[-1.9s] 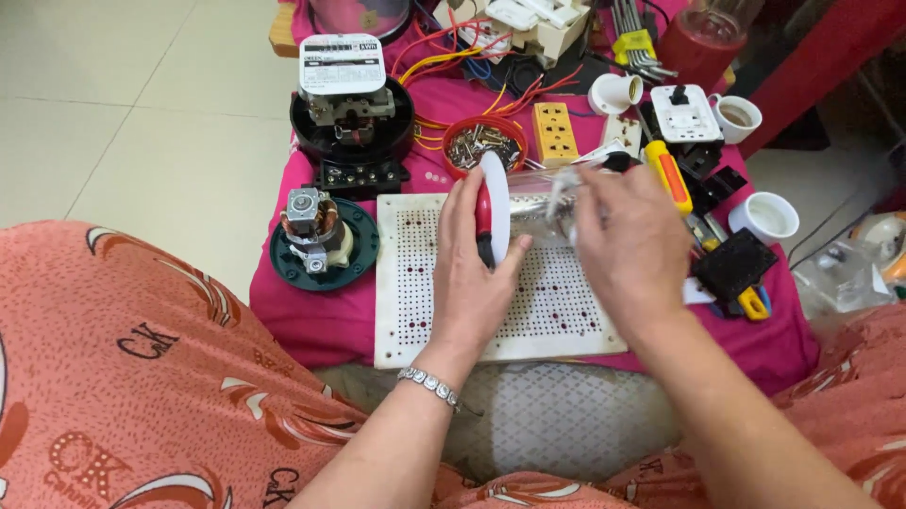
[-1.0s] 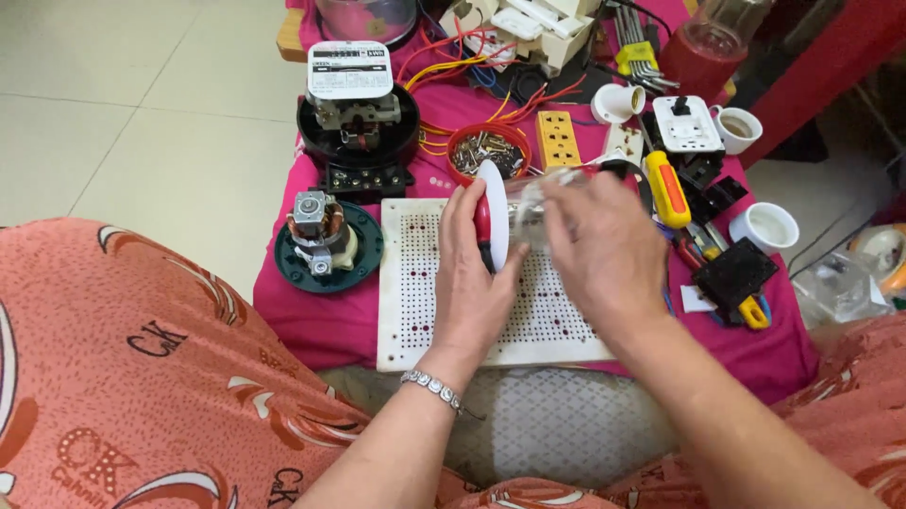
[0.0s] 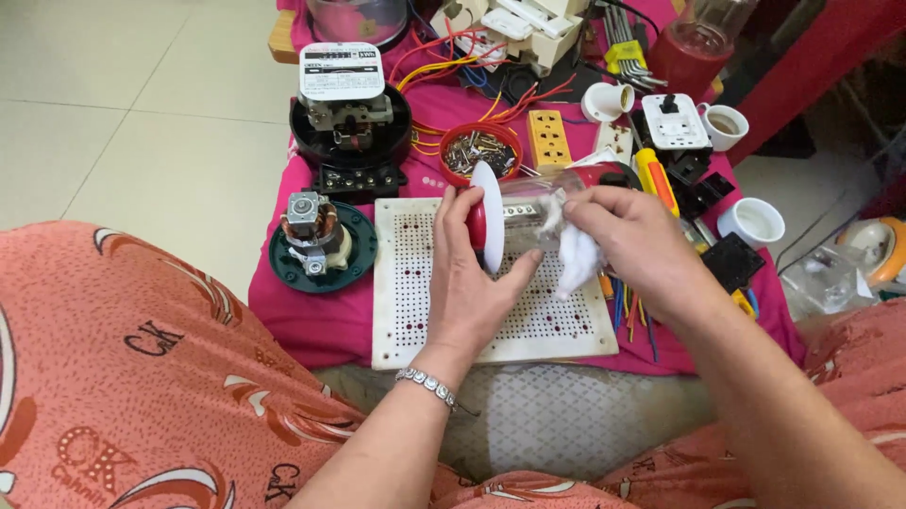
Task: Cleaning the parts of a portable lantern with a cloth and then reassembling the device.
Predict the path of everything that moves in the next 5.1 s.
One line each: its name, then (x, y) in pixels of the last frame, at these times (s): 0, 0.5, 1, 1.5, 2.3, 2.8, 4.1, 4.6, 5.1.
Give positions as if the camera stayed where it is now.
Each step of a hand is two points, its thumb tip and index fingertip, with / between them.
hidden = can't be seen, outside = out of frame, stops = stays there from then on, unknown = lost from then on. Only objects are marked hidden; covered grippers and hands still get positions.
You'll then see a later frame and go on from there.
red portable lantern with clear tube: (544, 209) (540, 208) (539, 212) (541, 215) (543, 210) (538, 210) (538, 228) (540, 229) (555, 230)
small white cloth: (573, 246) (563, 201) (554, 182) (563, 189) (567, 191) (557, 204) (540, 209) (545, 198) (560, 187)
left hand: (542, 253)/(480, 183) (515, 238)/(459, 174) (527, 237)/(469, 179) (529, 254)/(481, 172) (521, 255)/(481, 168) (515, 256)/(479, 168) (542, 267)/(505, 180) (543, 269)/(497, 177) (543, 273)/(493, 177)
right hand: (575, 208)/(554, 209) (570, 167)/(568, 173) (574, 191)/(557, 169) (563, 202)/(560, 182) (580, 195)/(567, 181) (572, 207)/(561, 195) (551, 213)/(539, 196) (551, 198)/(540, 188) (567, 185)/(568, 180)

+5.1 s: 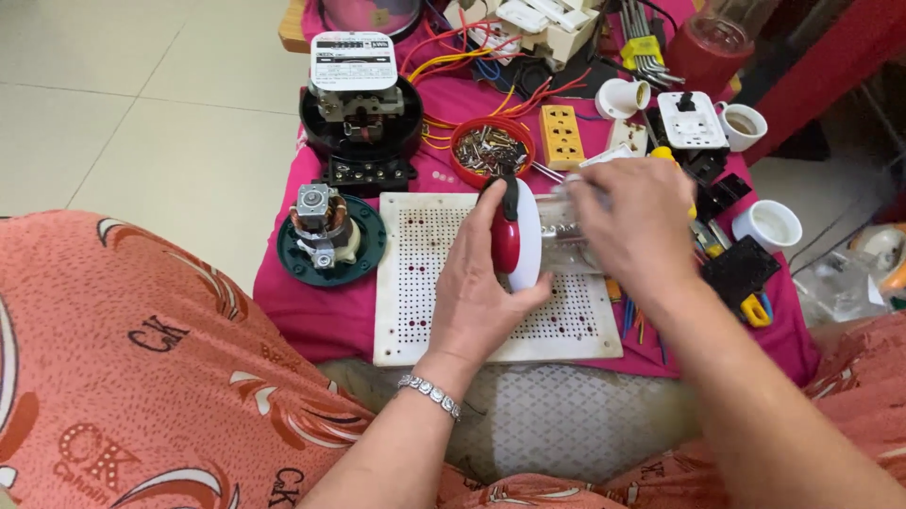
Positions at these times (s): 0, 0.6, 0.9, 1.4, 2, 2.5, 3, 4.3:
red portable lantern with clear tube: (563, 232) (564, 231) (562, 228) (579, 228) (553, 203) (547, 190) (509, 215) (555, 200)
small white cloth: (569, 187) (570, 187) (565, 209) (634, 187) (602, 202) (525, 215) (518, 187) (591, 180)
left hand: (550, 276)/(500, 176) (546, 279)/(504, 178) (540, 269)/(481, 165) (502, 210)/(473, 214) (521, 256)/(464, 143) (521, 261)/(468, 160) (517, 267)/(466, 160) (541, 227)/(465, 164)
right hand: (577, 185)/(577, 180) (572, 186)/(573, 184) (575, 214)/(570, 210) (661, 184)/(645, 181) (596, 202)/(604, 183) (523, 223)/(514, 202) (521, 201)/(515, 186) (607, 184)/(607, 169)

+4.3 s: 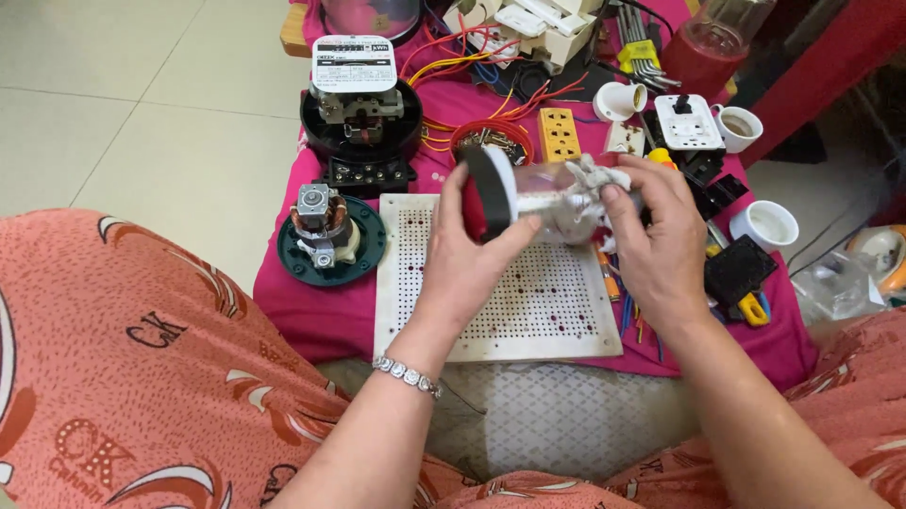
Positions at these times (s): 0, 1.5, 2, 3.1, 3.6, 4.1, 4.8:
red portable lantern with clear tube: (558, 201) (492, 204) (503, 206) (503, 203) (522, 208) (529, 203) (526, 182)
small white cloth: (595, 181) (540, 208) (563, 195) (554, 174) (551, 146) (565, 143) (577, 174)
left hand: (544, 226)/(470, 164) (443, 171)/(472, 173) (444, 173)/(490, 174) (449, 160)/(488, 183) (473, 177)/(505, 196) (469, 165)/(509, 196) (473, 175)/(520, 175)
right hand: (609, 185)/(610, 171) (562, 230)/(549, 191) (572, 211)/(560, 194) (555, 183)/(556, 176) (551, 150)/(555, 144) (549, 163)/(562, 126) (578, 194)/(582, 163)

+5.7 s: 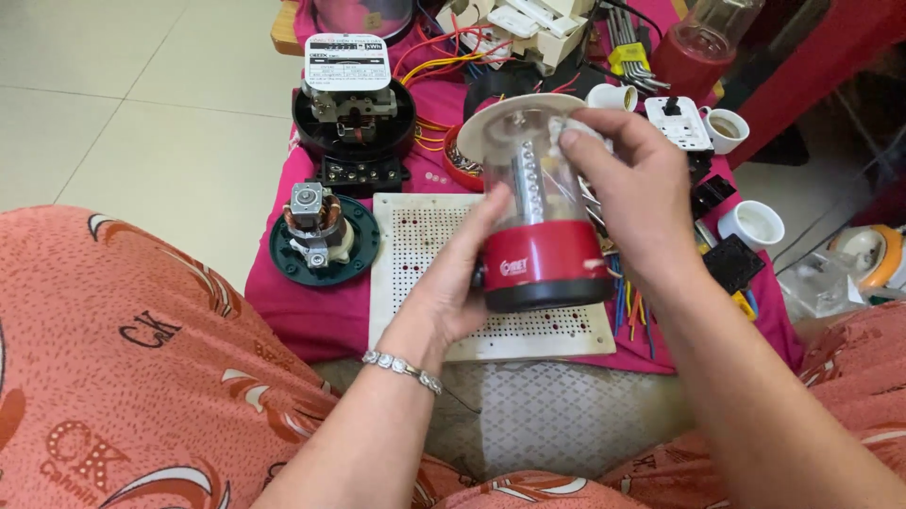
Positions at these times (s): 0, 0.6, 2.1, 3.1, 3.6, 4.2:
red portable lantern with clear tube: (537, 198) (478, 175) (456, 181) (455, 177) (452, 185) (465, 176)
small white cloth: (575, 136) (538, 198) (528, 179) (543, 210) (554, 213) (543, 184)
left hand: (499, 176)/(526, 203) (476, 182)/(467, 151) (501, 176)/(402, 180) (486, 163)/(413, 188) (472, 168)/(413, 203) (458, 181)/(455, 170)
right hand: (567, 143)/(578, 117) (535, 238)/(543, 205) (537, 191)/(537, 188) (554, 212)/(548, 201) (558, 202)/(549, 190) (554, 182)/(535, 170)

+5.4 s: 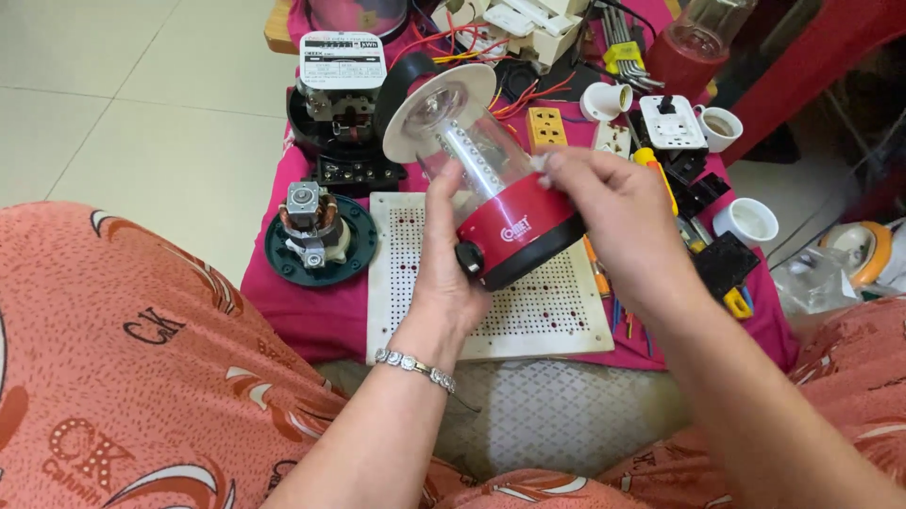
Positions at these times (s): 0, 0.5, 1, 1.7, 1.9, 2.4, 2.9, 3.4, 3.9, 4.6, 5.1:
red portable lantern with clear tube: (481, 173) (487, 171) (498, 174) (497, 172) (499, 171) (490, 176) (490, 178) (499, 174) (504, 158) (457, 142) (488, 137)
small white cloth: (542, 165) (552, 168) (568, 165) (573, 170) (575, 172) (551, 173) (548, 176) (565, 172) (585, 179) (488, 198) (555, 141)
left hand: (454, 155)/(476, 167) (476, 157)/(465, 150) (480, 162)/(468, 155) (492, 161)/(473, 151) (498, 165)/(469, 149) (472, 161)/(468, 161) (473, 162)/(456, 157) (458, 157)/(491, 166) (452, 164)/(498, 153) (453, 175)/(480, 169) (450, 160)/(497, 176)
right hand: (545, 160)/(533, 178) (541, 175)/(540, 147) (539, 173)/(537, 165) (545, 177)/(550, 161) (552, 179)/(552, 161) (547, 179)/(543, 169) (551, 183)/(548, 179) (568, 170)/(563, 163) (595, 182)/(564, 176) (480, 225)/(477, 177) (546, 137)/(547, 153)

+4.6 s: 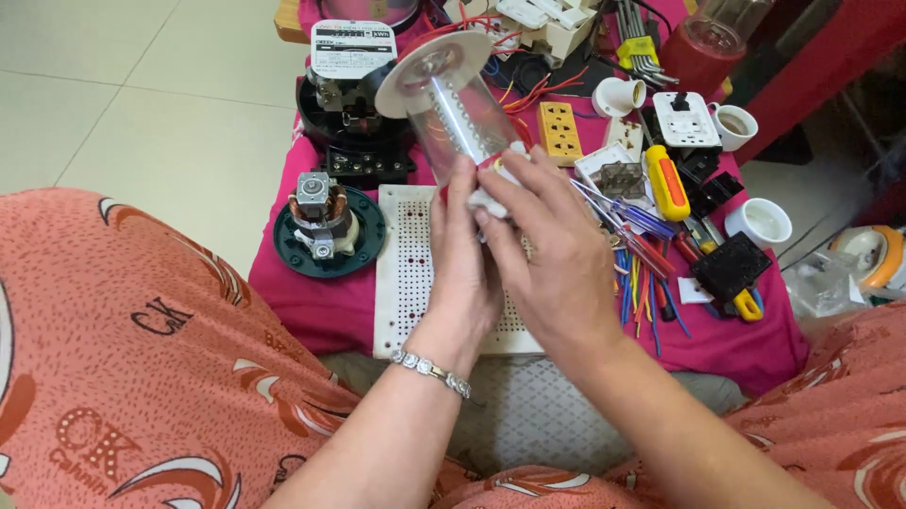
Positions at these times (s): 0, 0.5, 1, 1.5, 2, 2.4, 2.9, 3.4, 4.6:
red portable lantern with clear tube: (462, 136) (493, 130) (510, 132) (497, 136) (531, 132) (500, 121) (499, 132) (489, 128) (469, 135)
small white cloth: (493, 192) (561, 136) (555, 92) (528, 81) (558, 111) (579, 132) (571, 151) (552, 154) (558, 169)
left hand: (458, 168)/(484, 164) (455, 153)/(502, 170) (472, 174)/(526, 172) (475, 174)/(528, 177) (479, 173)/(545, 174) (452, 166)/(524, 168) (477, 156)/(474, 148) (505, 155)/(455, 147) (460, 146)/(451, 159)
right hand: (484, 220)/(482, 171) (552, 132)/(552, 148) (564, 100)/(543, 76) (529, 116)/(533, 74) (545, 116)/(510, 122) (590, 137)/(562, 141) (579, 154)/(561, 164) (555, 167)/(546, 148) (553, 170)/(548, 157)

